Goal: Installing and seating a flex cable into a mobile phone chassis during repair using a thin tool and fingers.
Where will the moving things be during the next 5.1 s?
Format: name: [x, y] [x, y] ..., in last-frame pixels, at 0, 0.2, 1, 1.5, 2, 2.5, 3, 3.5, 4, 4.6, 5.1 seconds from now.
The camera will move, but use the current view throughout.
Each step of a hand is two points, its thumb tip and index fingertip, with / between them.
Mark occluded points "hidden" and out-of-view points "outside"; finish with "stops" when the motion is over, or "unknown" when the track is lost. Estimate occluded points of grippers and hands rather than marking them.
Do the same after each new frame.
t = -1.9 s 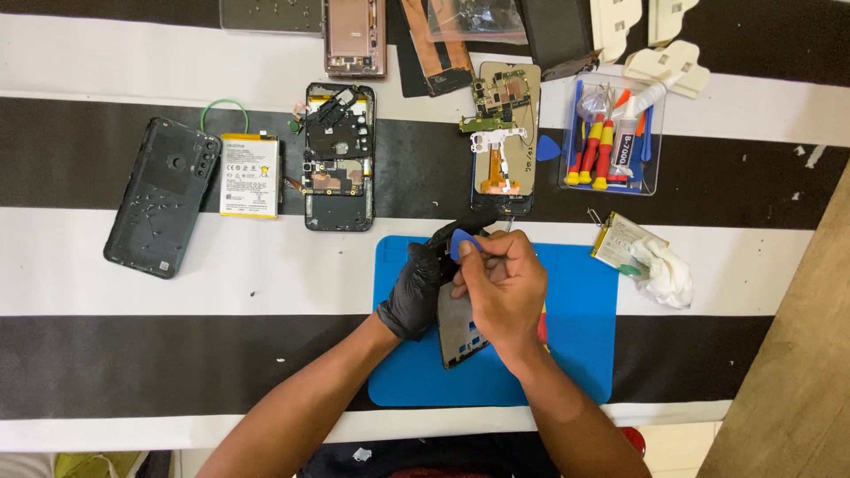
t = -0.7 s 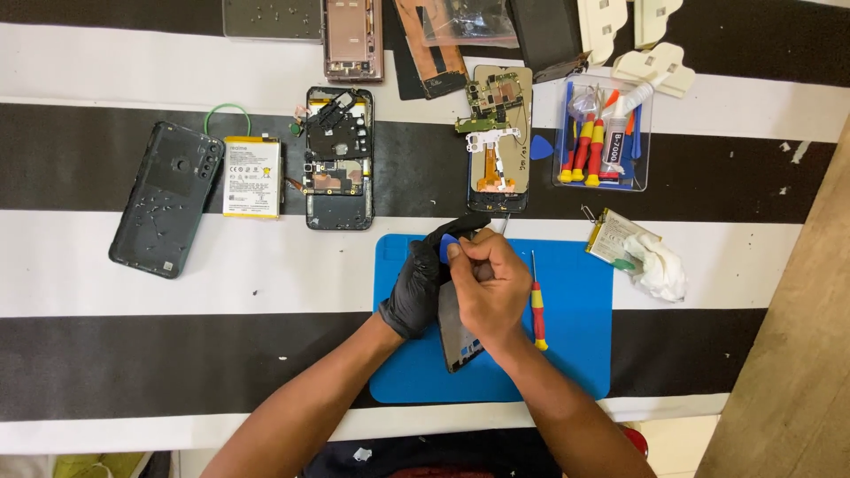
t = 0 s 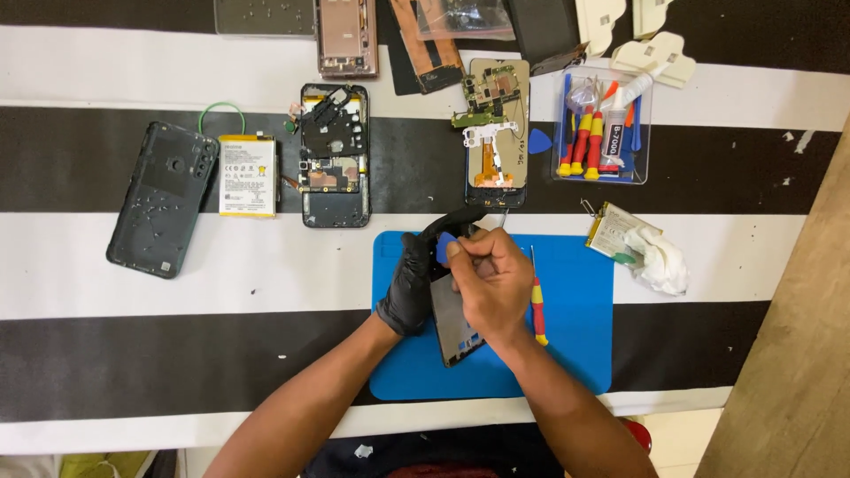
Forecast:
left hand: [434, 237]/[457, 222] [433, 243]/[455, 225] [438, 229]/[450, 197] [436, 233]/[455, 211] [432, 240]/[446, 218] [433, 239]/[451, 218] [438, 221]/[463, 210] [453, 235]/[466, 216] [450, 229]/[462, 208] [425, 235]/[434, 215] [418, 235]/[428, 217]
right hand: [455, 249]/[458, 258] [455, 250]/[458, 257] [455, 250]/[457, 256] [457, 251]/[458, 250] [457, 251]/[457, 250] [461, 239]/[463, 240] [461, 235]/[453, 254] [462, 237]/[452, 255] [462, 236]/[450, 253] [456, 238]/[442, 257] [453, 239]/[441, 256]

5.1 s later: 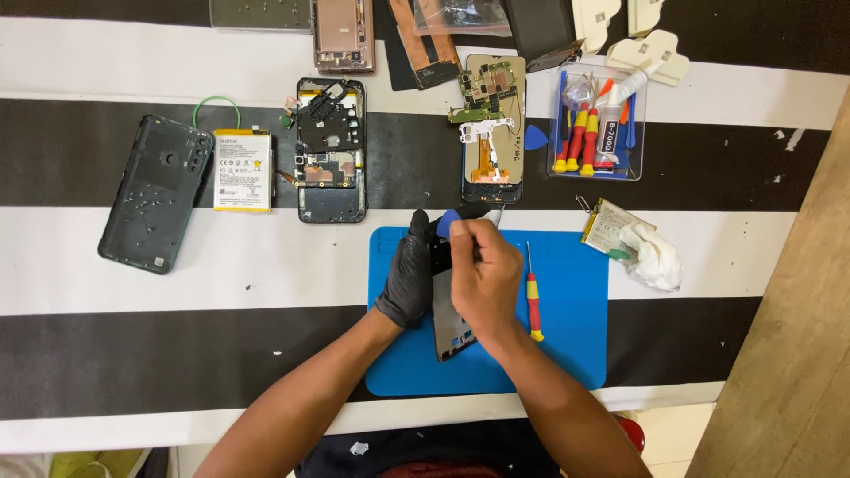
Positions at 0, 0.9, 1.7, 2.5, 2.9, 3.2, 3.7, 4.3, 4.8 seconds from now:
left hand: [416, 228]/[426, 211] [437, 245]/[431, 215] [438, 243]/[435, 213] [434, 237]/[431, 212] [428, 239]/[427, 214] [426, 239]/[427, 214] [423, 242]/[429, 216] [423, 240]/[433, 218] [439, 235]/[457, 217]
right hand: [453, 230]/[441, 248] [453, 230]/[441, 252] [451, 225]/[444, 247] [449, 229]/[441, 250] [467, 228]/[454, 244] [463, 225]/[458, 231] [463, 222]/[462, 216] [459, 221]/[459, 229] [458, 222]/[459, 233]

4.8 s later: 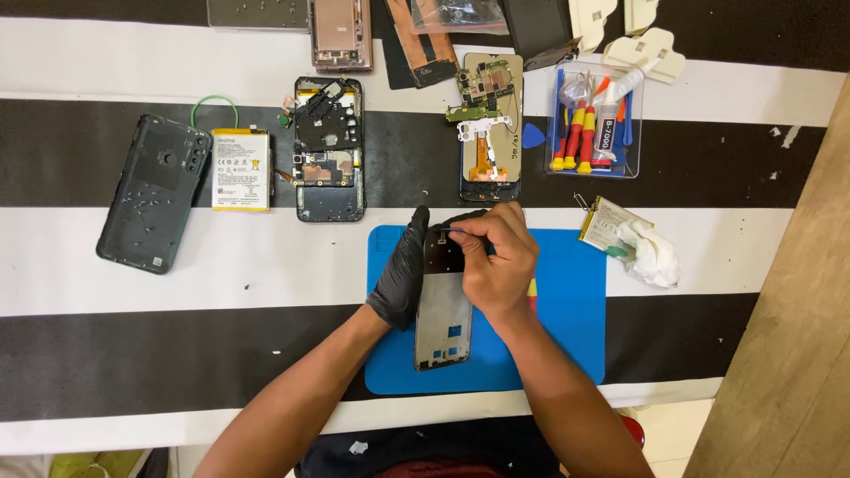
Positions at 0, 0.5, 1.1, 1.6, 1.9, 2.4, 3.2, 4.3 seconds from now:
left hand: [437, 234]/[454, 216] [425, 244]/[437, 217] [429, 232]/[445, 214] [436, 232]/[446, 212] unknown

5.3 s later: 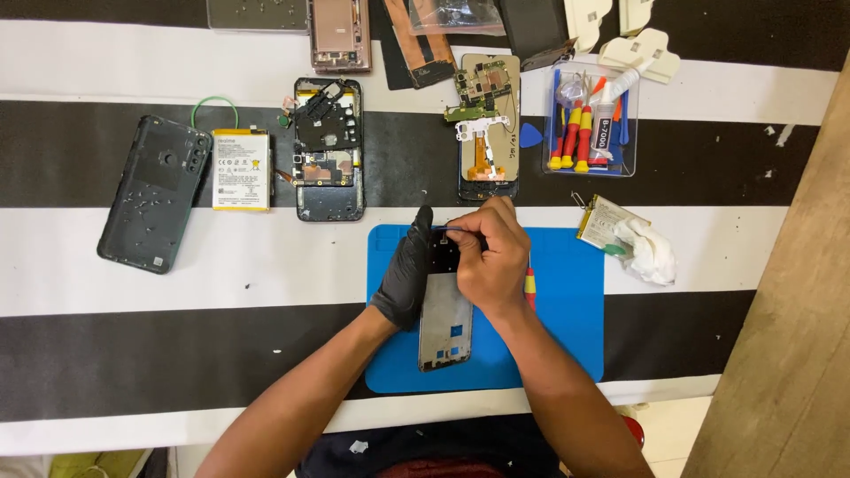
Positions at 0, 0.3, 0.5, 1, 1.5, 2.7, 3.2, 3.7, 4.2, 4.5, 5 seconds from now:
grey and black phone chassis frame: [445, 296] [445, 296] [444, 296] [445, 296] [444, 298] [446, 297] [446, 300] [445, 299] [441, 295] [443, 301] [420, 277]
blue plastic pry pick: [450, 228] [452, 229] [445, 229] [453, 229] [443, 231] [451, 228] [443, 232] [442, 232] [493, 212] [511, 236] [513, 229]
left hand: [448, 237]/[460, 224] [444, 233]/[458, 223] [442, 230]/[457, 223] [435, 226]/[453, 224] [434, 223]/[451, 220] [433, 224]/[450, 228] [410, 234]/[420, 216] [421, 236]/[426, 214] [404, 227]/[416, 215] [409, 225]/[428, 219] [409, 192]/[448, 200]
right hand: [451, 215]/[451, 230] [453, 217]/[453, 231] [451, 216]/[450, 231] [452, 217]/[454, 233] [448, 221]/[451, 235] [448, 218]/[449, 231] [446, 217]/[443, 232] [445, 216]/[443, 233] [495, 210]/[488, 203] [521, 223]/[513, 213] [545, 231]/[534, 239]

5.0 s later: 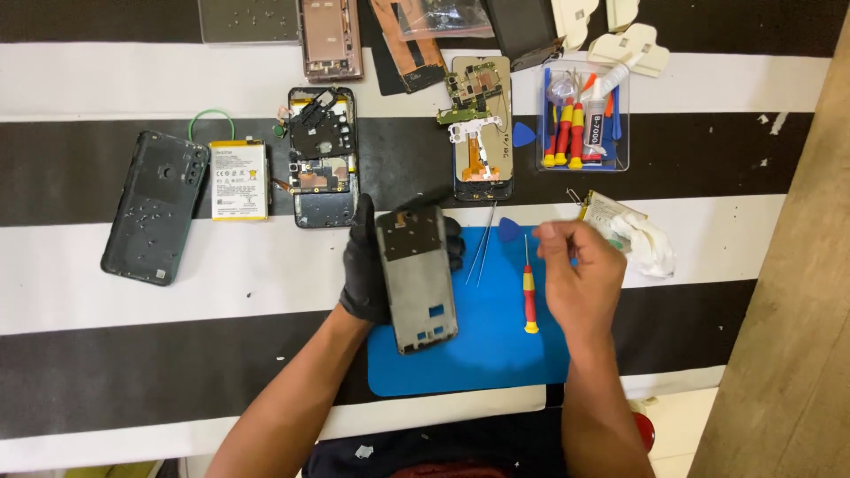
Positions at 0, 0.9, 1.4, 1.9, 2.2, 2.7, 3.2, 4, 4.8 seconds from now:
grey and black phone chassis frame: [417, 279] [424, 276] [432, 283] [434, 284] [434, 287] stops
metal tweezers: [482, 244] [491, 228] [537, 201] [512, 234] [499, 237] [496, 233] [492, 232] [486, 231] [494, 232]
left hand: [402, 195]/[442, 202] [413, 201]/[444, 197] [414, 201]/[457, 210] [405, 225]/[417, 203] [401, 230]/[411, 210] [425, 223]/[437, 204] [430, 219]/[448, 200] [426, 221]/[438, 208] [415, 222]/[429, 210]
right hand: [539, 228]/[529, 237] [492, 258]/[492, 259] [504, 227]/[509, 218] [478, 232]/[479, 227] [474, 235]/[471, 229] [475, 228]/[470, 229] [474, 230]/[472, 233] [474, 222]/[470, 221] [476, 225]/[469, 222]

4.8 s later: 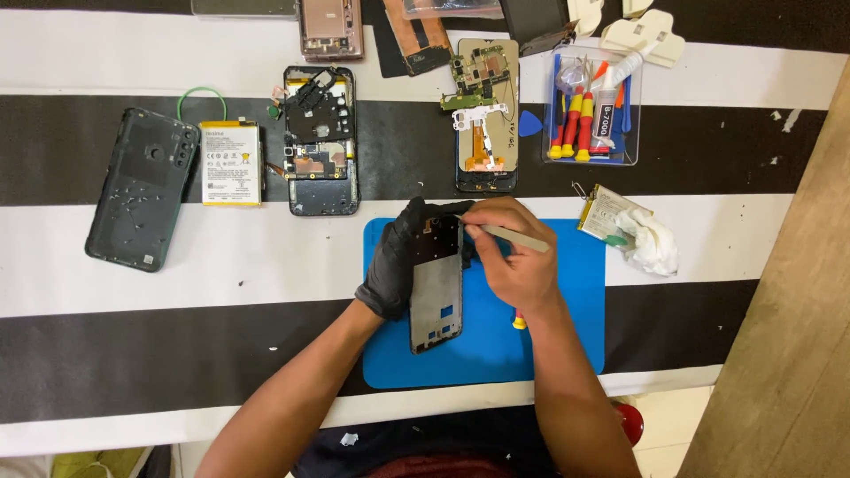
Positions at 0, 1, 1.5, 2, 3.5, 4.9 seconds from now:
grey and black phone chassis frame: [437, 281] [404, 229] [404, 230] [407, 237] stops
metal tweezers: [505, 234] [512, 274] [506, 276] [505, 261] [506, 261] [466, 307]
left hand: [414, 212]/[428, 200] [329, 173]/[400, 152] [327, 185]/[402, 156] [345, 180]/[396, 163] [353, 219]/[351, 200] [351, 221]/[350, 201]
right hand: [479, 219]/[472, 216] [481, 269]/[478, 260] [480, 265]/[471, 263] [479, 263]/[473, 261] [480, 269]/[473, 268] [447, 307]/[437, 304]

